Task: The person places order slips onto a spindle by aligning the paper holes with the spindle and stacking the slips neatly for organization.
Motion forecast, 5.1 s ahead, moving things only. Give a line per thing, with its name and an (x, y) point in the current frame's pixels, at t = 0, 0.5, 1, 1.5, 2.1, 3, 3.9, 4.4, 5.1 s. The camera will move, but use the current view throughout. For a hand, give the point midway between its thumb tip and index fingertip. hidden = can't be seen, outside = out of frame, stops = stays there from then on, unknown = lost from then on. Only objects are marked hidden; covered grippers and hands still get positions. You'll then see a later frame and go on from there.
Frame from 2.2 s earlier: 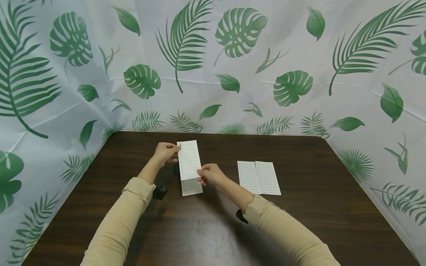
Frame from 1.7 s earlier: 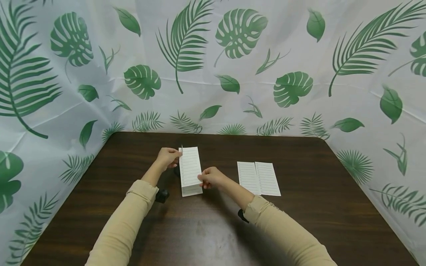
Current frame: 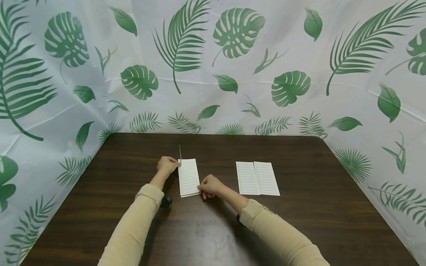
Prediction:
right hand: (207, 191) (207, 192) (208, 191) (208, 192) (208, 192) (209, 190) (215, 186) (227, 183) (251, 177)

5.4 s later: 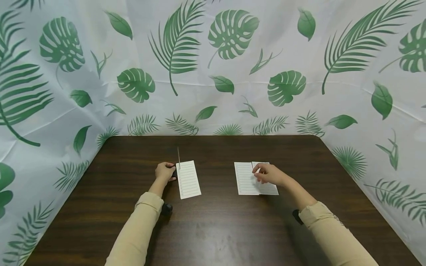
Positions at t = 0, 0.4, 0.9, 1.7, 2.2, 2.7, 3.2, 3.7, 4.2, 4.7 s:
white lined order slip: (266, 185) (266, 185) (266, 185) (265, 178) (266, 175) (267, 165) (272, 167) (273, 163) (275, 165) (266, 158)
right hand: (260, 174) (269, 173) (274, 176) (276, 179) (276, 176) (278, 167) (288, 168) (280, 173) (282, 177) (276, 171)

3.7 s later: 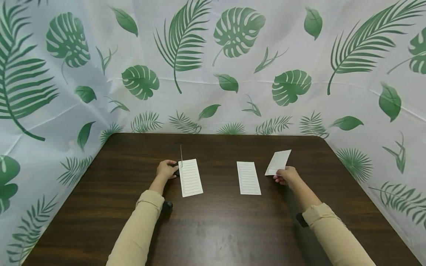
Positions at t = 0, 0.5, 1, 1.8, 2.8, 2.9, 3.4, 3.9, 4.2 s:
white lined order slip: (278, 163) (279, 165) (270, 158) (251, 162) (222, 179) (221, 180) (215, 174) (204, 162) (197, 158)
left hand: (185, 165) (185, 165) (183, 163) (188, 168) (222, 169) (221, 170) (215, 165) (203, 149) (195, 144)
right hand: (283, 174) (285, 177) (279, 171) (261, 175) (236, 192) (236, 193) (232, 192) (221, 181) (214, 176)

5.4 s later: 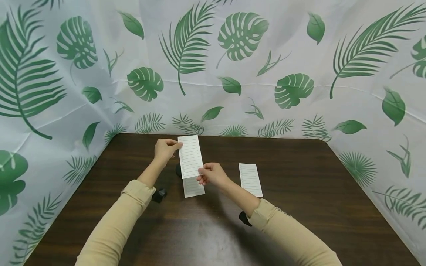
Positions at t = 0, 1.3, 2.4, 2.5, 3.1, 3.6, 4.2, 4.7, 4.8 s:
white lined order slip: (190, 156) (192, 157) (192, 162) (193, 163) (192, 169) (193, 174) (193, 177) stops
left hand: (189, 143) (191, 144) (189, 148) (189, 149) (189, 156) (189, 161) (190, 164) stops
right hand: (205, 172) (207, 174) (208, 177) (208, 178) (209, 187) (211, 191) stops

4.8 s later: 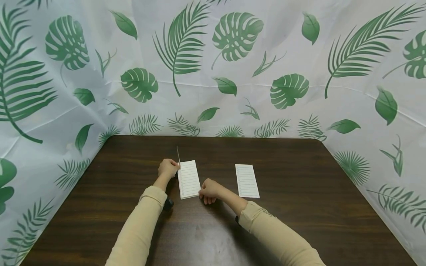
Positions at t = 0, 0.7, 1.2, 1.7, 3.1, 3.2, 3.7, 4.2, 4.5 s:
right hand: (208, 196) (209, 196) (210, 197) (211, 197) (232, 182) (235, 181) (250, 176) (255, 179) (255, 179)

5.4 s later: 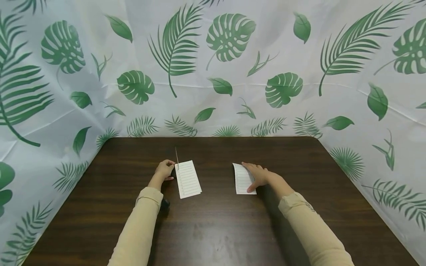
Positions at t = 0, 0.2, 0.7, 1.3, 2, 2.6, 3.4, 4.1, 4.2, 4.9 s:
white lined order slip: (244, 179) (245, 175) (245, 165) (237, 162) (237, 164) (234, 166) (217, 174) (204, 164) (202, 161) (189, 151)
left hand: (182, 164) (182, 165) (182, 165) (182, 165) (181, 164) (183, 166) (213, 168) (202, 154) (200, 152) (185, 137)
right hand: (251, 176) (252, 172) (255, 161) (251, 170) (250, 171) (248, 172) (232, 182) (220, 178) (217, 176) (204, 164)

